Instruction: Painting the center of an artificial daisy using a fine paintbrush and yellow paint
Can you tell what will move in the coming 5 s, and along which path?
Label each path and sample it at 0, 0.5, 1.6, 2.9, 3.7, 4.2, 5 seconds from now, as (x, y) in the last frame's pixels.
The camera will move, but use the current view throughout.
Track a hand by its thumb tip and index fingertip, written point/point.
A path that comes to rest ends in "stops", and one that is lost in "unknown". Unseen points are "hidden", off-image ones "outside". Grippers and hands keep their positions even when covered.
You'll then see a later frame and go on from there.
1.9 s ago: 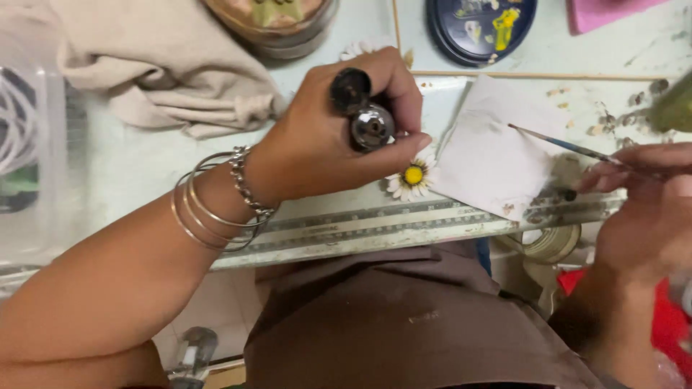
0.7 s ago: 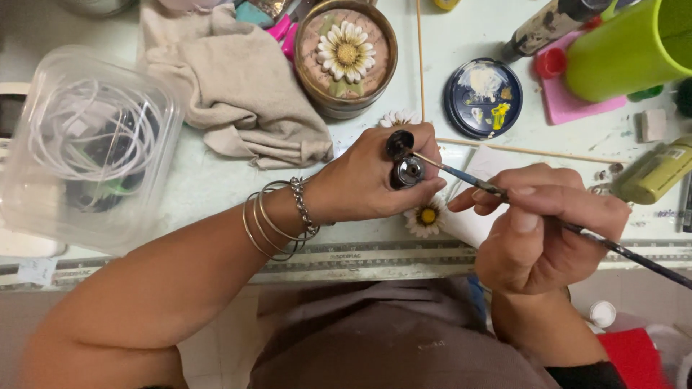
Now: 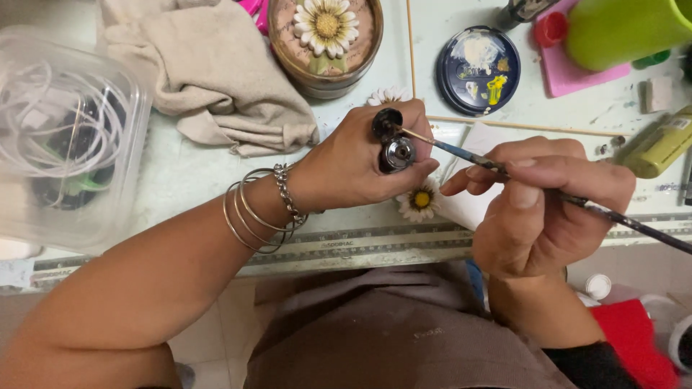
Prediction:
fine paintbrush with dark handle: (557, 192) (607, 175) (588, 185) (551, 203) (545, 209) (549, 213) (563, 182)
dark paint bottle with flip cap: (397, 155) (395, 149) (385, 118) stops
left hand: (437, 168)/(419, 157) (427, 166)/(418, 146) (422, 236)/(405, 177) (416, 213)/(422, 168) (418, 209)/(423, 172) (419, 209)/(425, 174) (420, 220)/(430, 165)
right hand: (530, 173)/(534, 168) (635, 187)/(619, 176) (568, 173)/(591, 180) (517, 191)/(519, 189) (505, 193)/(501, 195) (508, 196)/(503, 201) (540, 168)/(541, 168)

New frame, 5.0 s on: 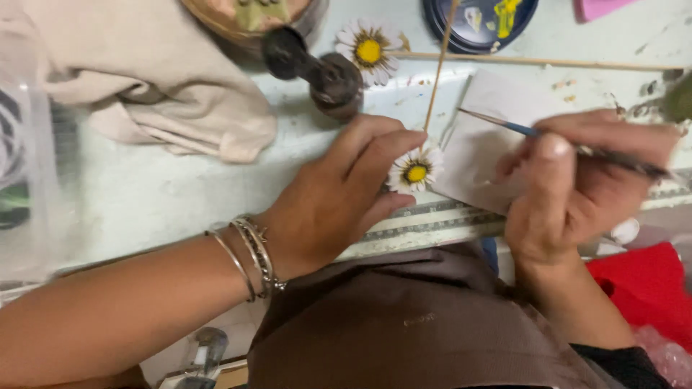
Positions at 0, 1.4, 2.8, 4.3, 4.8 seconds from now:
fine paintbrush with dark handle: (589, 152) (588, 117) (596, 176) (556, 198) (555, 200)
left hand: (409, 203)/(414, 139) (410, 209)/(414, 152) (404, 204)/(405, 126) (403, 205)/(401, 143) (403, 203)/(399, 145)
right hand: (557, 134)/(558, 134) (510, 101)/(495, 97) (547, 162)/(558, 167) (494, 179)/(499, 177) (487, 181)/(491, 180)

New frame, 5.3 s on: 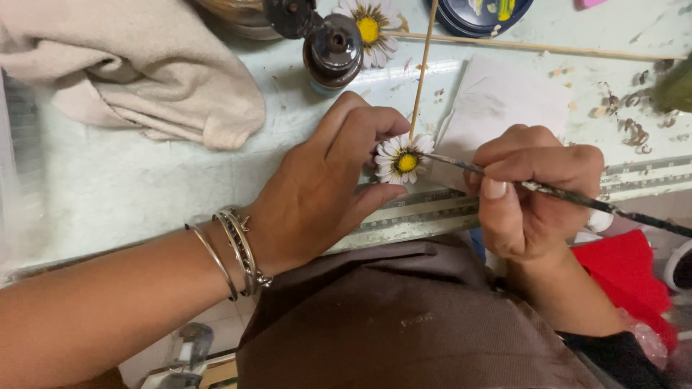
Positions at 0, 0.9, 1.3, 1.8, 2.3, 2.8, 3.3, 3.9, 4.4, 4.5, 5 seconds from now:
fine paintbrush with dark handle: (557, 192) (561, 192) (560, 196) (612, 217) (567, 256) (581, 173) (573, 190) (572, 202) (575, 207) (572, 207) (569, 211)
left hand: (400, 193)/(398, 131) (399, 192)/(398, 132) (401, 195)/(398, 131) (403, 195)/(409, 108) (407, 183)/(418, 110) stops
right hand: (492, 172)/(488, 178) (490, 170)/(486, 171) (497, 170)/(486, 182) (552, 260)/(532, 193) (496, 209)/(504, 205) (525, 156)/(554, 159) (506, 159)/(507, 174) (496, 165)/(506, 181) (502, 166)/(513, 190) (498, 166)/(508, 192) (489, 170)/(497, 185)

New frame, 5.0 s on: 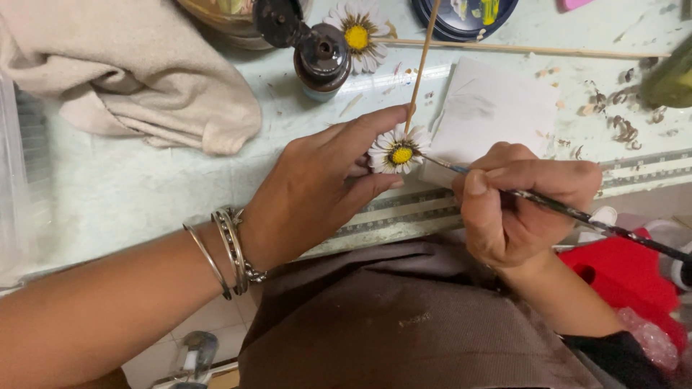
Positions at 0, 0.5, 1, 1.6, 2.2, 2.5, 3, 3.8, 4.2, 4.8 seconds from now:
fine paintbrush with dark handle: (554, 205) (574, 204) (560, 130) (566, 199) (556, 191) (556, 197) (550, 215) (551, 232) stops
right hand: (476, 168)/(485, 183) (506, 175)/(512, 180) (493, 107)/(512, 109) (513, 176)/(503, 178) (486, 167)/(486, 166) (484, 173)/(483, 173) (481, 182)/(472, 182) (480, 193)/(482, 187) stops

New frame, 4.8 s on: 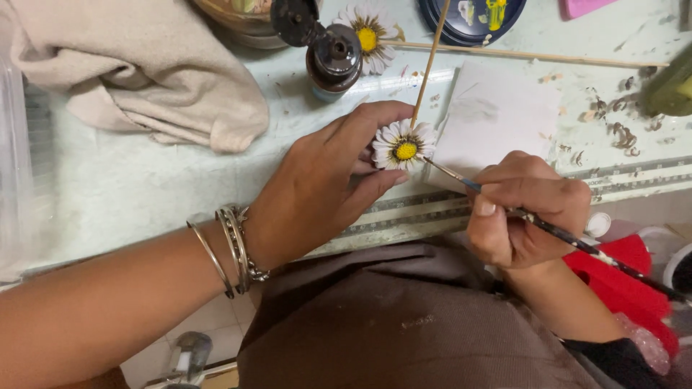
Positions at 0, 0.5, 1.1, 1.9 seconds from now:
fine paintbrush with dark handle: (556, 231) (551, 239) (540, 245) (537, 243)
right hand: (485, 193)/(483, 188) (478, 200)/(477, 196) (464, 202)/(469, 193) (459, 201)/(460, 187)

